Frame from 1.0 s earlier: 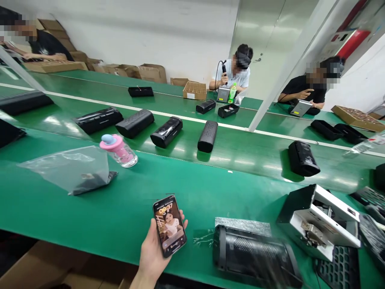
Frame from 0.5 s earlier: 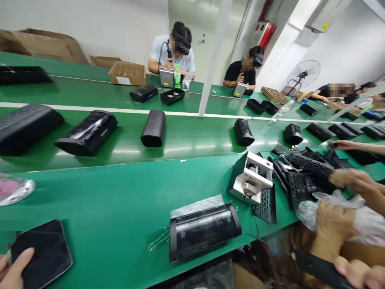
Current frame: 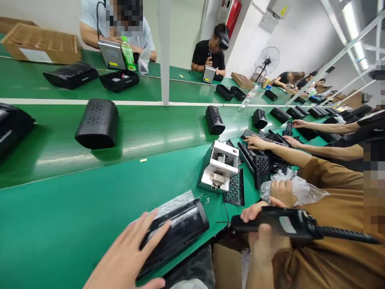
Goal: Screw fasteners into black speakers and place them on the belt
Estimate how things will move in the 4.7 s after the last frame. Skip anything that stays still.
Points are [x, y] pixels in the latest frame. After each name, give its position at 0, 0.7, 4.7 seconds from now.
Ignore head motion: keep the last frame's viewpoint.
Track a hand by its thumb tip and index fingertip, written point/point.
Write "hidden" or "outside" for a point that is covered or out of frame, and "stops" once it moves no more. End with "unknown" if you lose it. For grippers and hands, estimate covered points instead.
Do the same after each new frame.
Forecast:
black electric screwdriver: [277, 222] [288, 157] [286, 256]
black speaker: [168, 237] [163, 220] [160, 221]
left hand: [152, 263]/[166, 220] [164, 232]/[175, 203] [165, 230]/[182, 206]
right hand: [265, 224]/[266, 201] [247, 156]/[259, 150] outside/[251, 245]

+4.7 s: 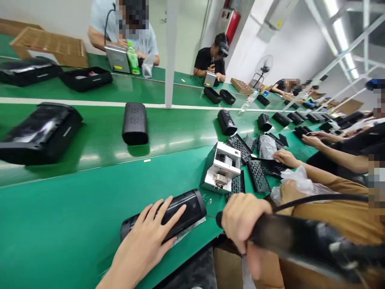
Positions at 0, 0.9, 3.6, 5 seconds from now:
black electric screwdriver: [295, 238] [301, 256] hidden [298, 165]
left hand: [167, 230]/[185, 205] [149, 237]/[134, 215] [155, 241]/[142, 218] [149, 238]/[139, 218]
right hand: [288, 284]/[261, 232] [266, 235]/[283, 229] unknown

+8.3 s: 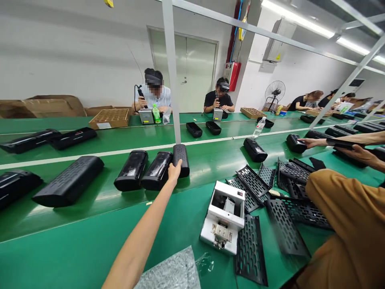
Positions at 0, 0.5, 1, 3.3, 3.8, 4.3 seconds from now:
black electric screwdriver: hidden hidden hidden outside [288, 233] [258, 248]
black speaker: [181, 160] [185, 162] outside outside outside outside
left hand: [180, 160]/[175, 159] [185, 161]/[182, 161] outside outside unknown

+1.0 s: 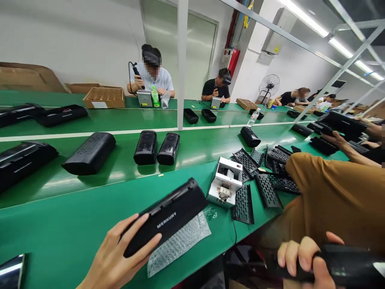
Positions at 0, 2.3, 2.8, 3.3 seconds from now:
black electric screwdriver: hidden [233, 203] [276, 165] [261, 170]
black speaker: [164, 218] [178, 251] [174, 248] [169, 246]
left hand: [142, 242]/[158, 234] [157, 276]/[184, 243] unknown

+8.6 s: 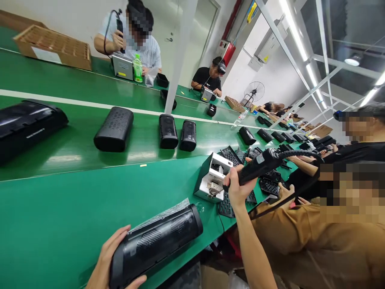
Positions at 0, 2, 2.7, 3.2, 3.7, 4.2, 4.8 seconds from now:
black electric screwdriver: [256, 167] [295, 224] [261, 178] [256, 165] [292, 212] [259, 201] [252, 213]
black speaker: hidden [161, 243] [155, 231] [155, 234] [154, 232] [155, 234] [154, 236]
right hand: [233, 166]/[246, 163] [254, 196]/[239, 213] [234, 172]/[246, 168] [235, 162]/[247, 159] [243, 201]/[261, 190] [221, 197]/[233, 190] [216, 209]/[227, 199]

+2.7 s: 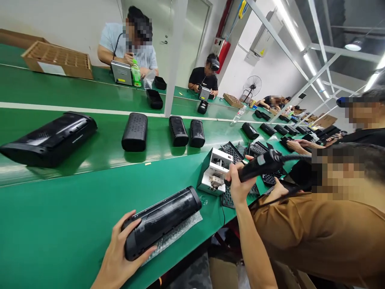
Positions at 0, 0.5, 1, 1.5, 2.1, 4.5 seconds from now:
black electric screwdriver: [257, 166] [252, 155] [280, 189] [253, 185] [248, 196] hidden
right hand: [231, 163]/[243, 158] [232, 152]/[244, 149] [238, 185]/[254, 174] [219, 185]/[230, 177] [215, 196]/[225, 186] unknown

